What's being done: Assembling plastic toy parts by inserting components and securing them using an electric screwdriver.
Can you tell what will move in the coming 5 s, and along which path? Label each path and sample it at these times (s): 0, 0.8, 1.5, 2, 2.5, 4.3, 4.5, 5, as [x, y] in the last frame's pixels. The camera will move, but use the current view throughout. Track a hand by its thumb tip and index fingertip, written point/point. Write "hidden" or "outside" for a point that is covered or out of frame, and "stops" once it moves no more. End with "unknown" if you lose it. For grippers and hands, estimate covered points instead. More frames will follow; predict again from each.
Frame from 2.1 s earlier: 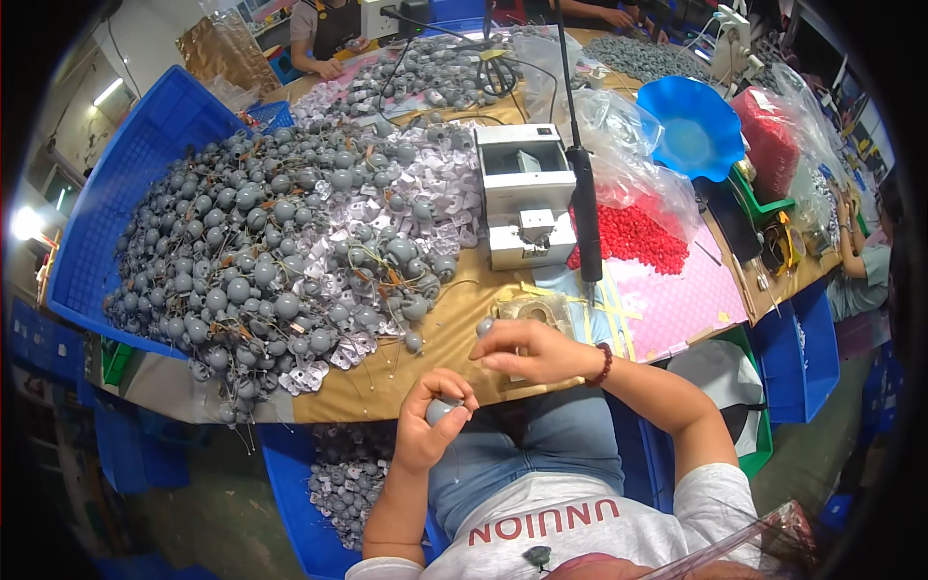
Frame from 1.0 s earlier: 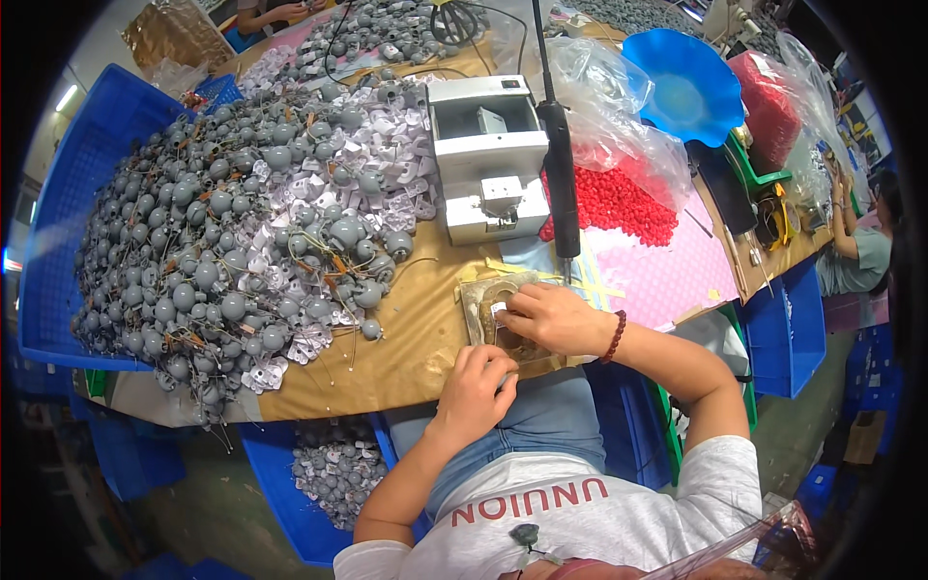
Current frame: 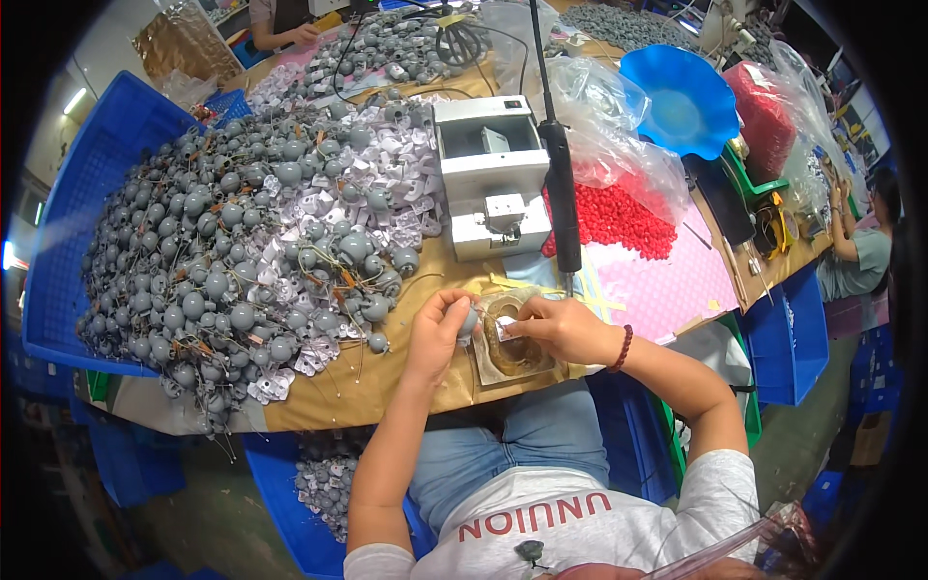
black electric screwdriver: [561, 197] [561, 197] [561, 197] [561, 197] [561, 197] [558, 237] [554, 270] [551, 288]
gray round toy part with cords: [467, 322] [504, 308] [536, 295] [512, 317] [509, 310] hidden hidden hidden
left hand: [460, 301]/[469, 299] [492, 353]/[496, 325] [498, 364]/[503, 332] [500, 361]/[505, 335] [505, 338]/[502, 311] [506, 337]/[500, 318] [506, 339]/[498, 327] [511, 338]/[500, 318]
right hand: [537, 341]/[509, 333] [537, 348]/[517, 334] [537, 310]/[527, 284] [509, 328]/[517, 313] [506, 325]/[513, 283] [503, 289]/[513, 229] [506, 307]/[513, 258] [493, 322]/[503, 281]

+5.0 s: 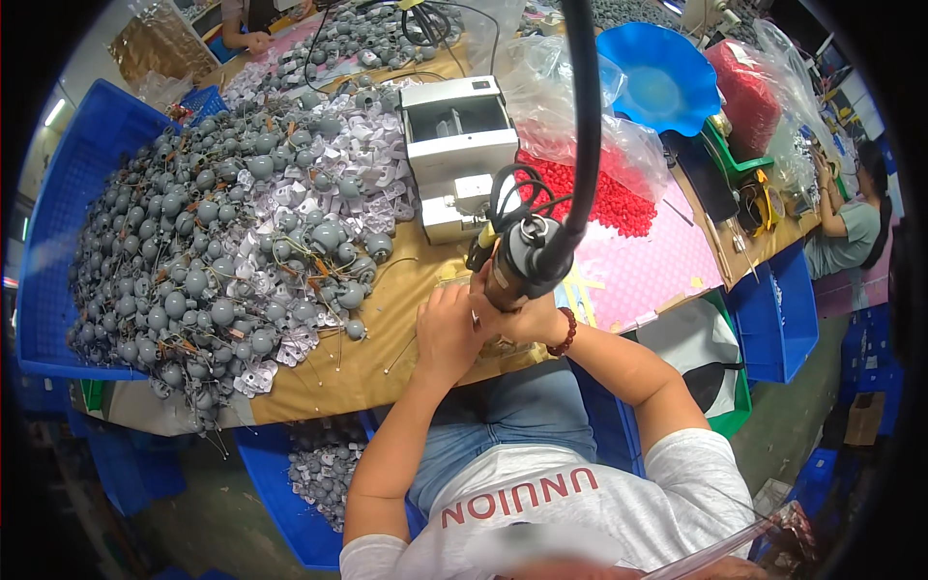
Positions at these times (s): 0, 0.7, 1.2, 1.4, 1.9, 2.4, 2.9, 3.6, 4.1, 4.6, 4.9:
black electric screwdriver: [522, 268] [535, 176] stops
gray round toy part with cords: hidden [485, 303] [481, 315] [412, 444] hidden hidden hidden hidden hidden hidden hidden
gray round toy part with cords: hidden hidden hidden hidden hidden hidden hidden hidden [253, 216] [466, 454] [444, 371]
small white plastic toy shell: hidden [485, 320] [472, 327] [418, 458] hidden hidden hidden hidden hidden hidden hidden
small white plastic toy shell: hidden hidden hidden hidden hidden [369, 344] [471, 322] [482, 311] stops
tiny red plastic insert: hidden hidden hidden hidden hidden hidden hidden [575, 219] [482, 310] stops
left hand: [487, 319]/[475, 299] [484, 323]/[475, 301] [478, 338]/[469, 317] [421, 434]/[424, 408] [340, 330]/[338, 313] [365, 363]/[363, 348] [471, 338]/[462, 328] [355, 198]/[364, 173] [240, 206]/[266, 167] [452, 476]/[486, 436] [449, 370]/[455, 350]
right hand: [465, 304]/[473, 263] [521, 258]/[525, 229] [474, 278]/[469, 272] [529, 279]/[520, 271] [587, 243]/[586, 239] [589, 222]/[588, 219] [590, 220]/[592, 217] [574, 230]/[573, 222] [491, 326]/[492, 316] [499, 339]/[485, 318] [502, 349]/[487, 332]

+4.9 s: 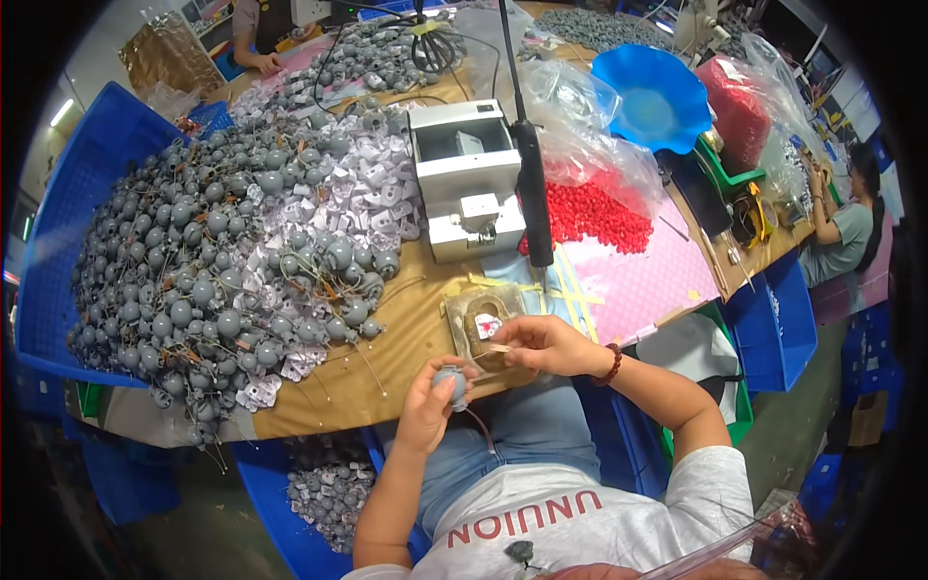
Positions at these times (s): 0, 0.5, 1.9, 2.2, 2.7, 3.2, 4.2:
black electric screwdriver: [532, 194] [532, 194] [532, 194] [532, 194] [532, 194] [532, 194] [521, 114]
gray round toy part with cords: [450, 384] [480, 380] [534, 305] [523, 302] [488, 313] stops
left hand: [454, 383]/[460, 364] [492, 381]/[484, 354] [478, 355]/[485, 331] [480, 354]/[486, 331] [483, 353]/[484, 335] [486, 342]/[483, 317] [487, 334]/[482, 308]
right hand: [506, 362]/[491, 346] [508, 342]/[488, 327] [530, 297]/[521, 300] [518, 317]/[504, 296] [486, 330]/[504, 313] [490, 325]/[498, 295] [462, 155]/[484, 113]

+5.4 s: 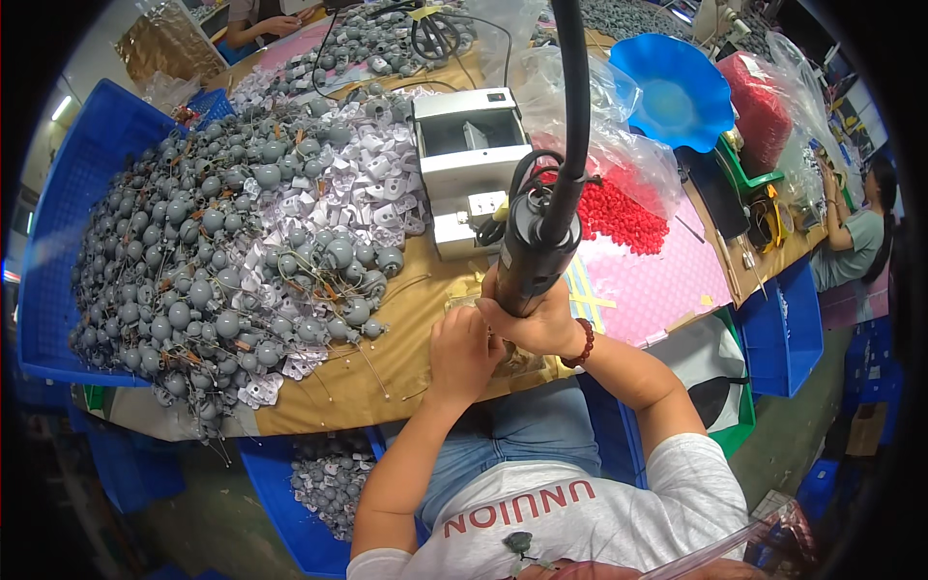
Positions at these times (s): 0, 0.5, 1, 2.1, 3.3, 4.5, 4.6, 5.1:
black electric screwdriver: [531, 258] [535, 288] [571, 207] [549, 190] stops
gray round toy part with cords: hidden hidden [494, 311] [423, 465] hidden hidden hidden hidden
gray round toy part with cords: hidden hidden hidden hidden hidden [398, 261] [400, 240] [390, 278]
left hand: [494, 338]/[487, 322] [504, 336]/[488, 320] [491, 336]/[478, 308] [420, 469]/[429, 442] [500, 346]/[493, 332] [381, 262]/[384, 258] [368, 248]/[375, 243] [355, 257]/[368, 246]
right hand: [484, 301]/[490, 282] [481, 322]/[486, 292] [521, 246]/[536, 220] [549, 300]/[538, 291] [592, 239]/[593, 236] [509, 341]/[503, 331] stops

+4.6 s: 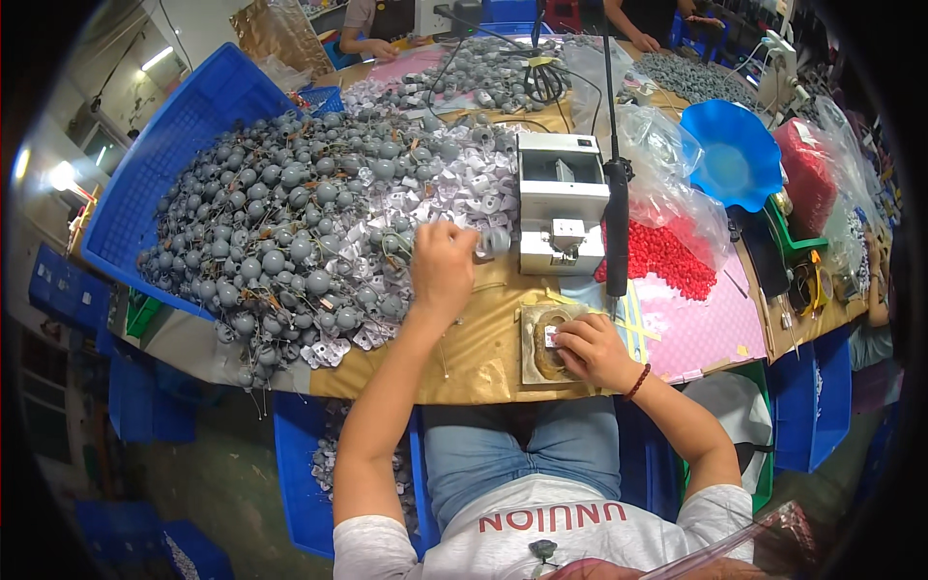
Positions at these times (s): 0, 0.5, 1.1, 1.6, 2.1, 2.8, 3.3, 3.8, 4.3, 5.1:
black electric screwdriver: [618, 226] [618, 226] [618, 226] [618, 226] [618, 226] [618, 226] [618, 226] [618, 226] [618, 226] [626, 161]
gray round toy part with cords: [490, 244] [479, 269] [504, 374] [523, 384] [521, 372] [603, 331] [608, 318] [559, 329] [560, 325] hidden
left hand: [463, 244]/[469, 241] [455, 245]/[467, 239] [517, 339]/[536, 341] [537, 382]/[533, 369] [526, 372]/[527, 360] [549, 359]/[554, 334] [543, 363]/[552, 341] [546, 362]/[550, 345] [554, 347]/[554, 321] [552, 348]/[552, 324]
right hand: [563, 354]/[558, 340] [562, 352]/[556, 339] [551, 352]/[538, 321] [567, 351]/[556, 339] [564, 364]/[558, 353] [623, 316]/[615, 298] [601, 331]/[600, 310] [559, 340]/[566, 326] [579, 309]/[589, 278] [569, 182]/[594, 153]

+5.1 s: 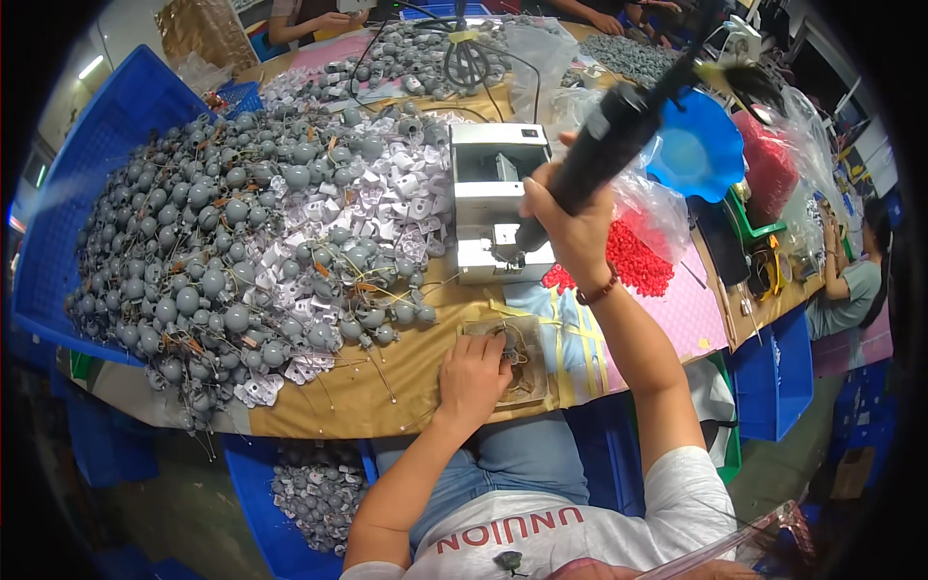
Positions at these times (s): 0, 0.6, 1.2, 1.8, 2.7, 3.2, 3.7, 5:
black electric screwdriver: [590, 159] [558, 258] [573, 287] [573, 328] [568, 229] stops
left hand: [503, 365]/[501, 340] [502, 363]/[501, 337] [499, 361]/[501, 340] [501, 363]/[501, 338] [502, 365]/[497, 342] [503, 363]/[501, 343] [409, 486]/[417, 459] [466, 389]/[464, 376]
right hand: [520, 187]/[550, 149] [501, 307]/[524, 235] [508, 329]/[538, 249] [501, 354]/[524, 289] [570, 284]/[579, 259] [505, 300]/[509, 303] [563, 325]/[549, 323] [604, 275]/[606, 271]

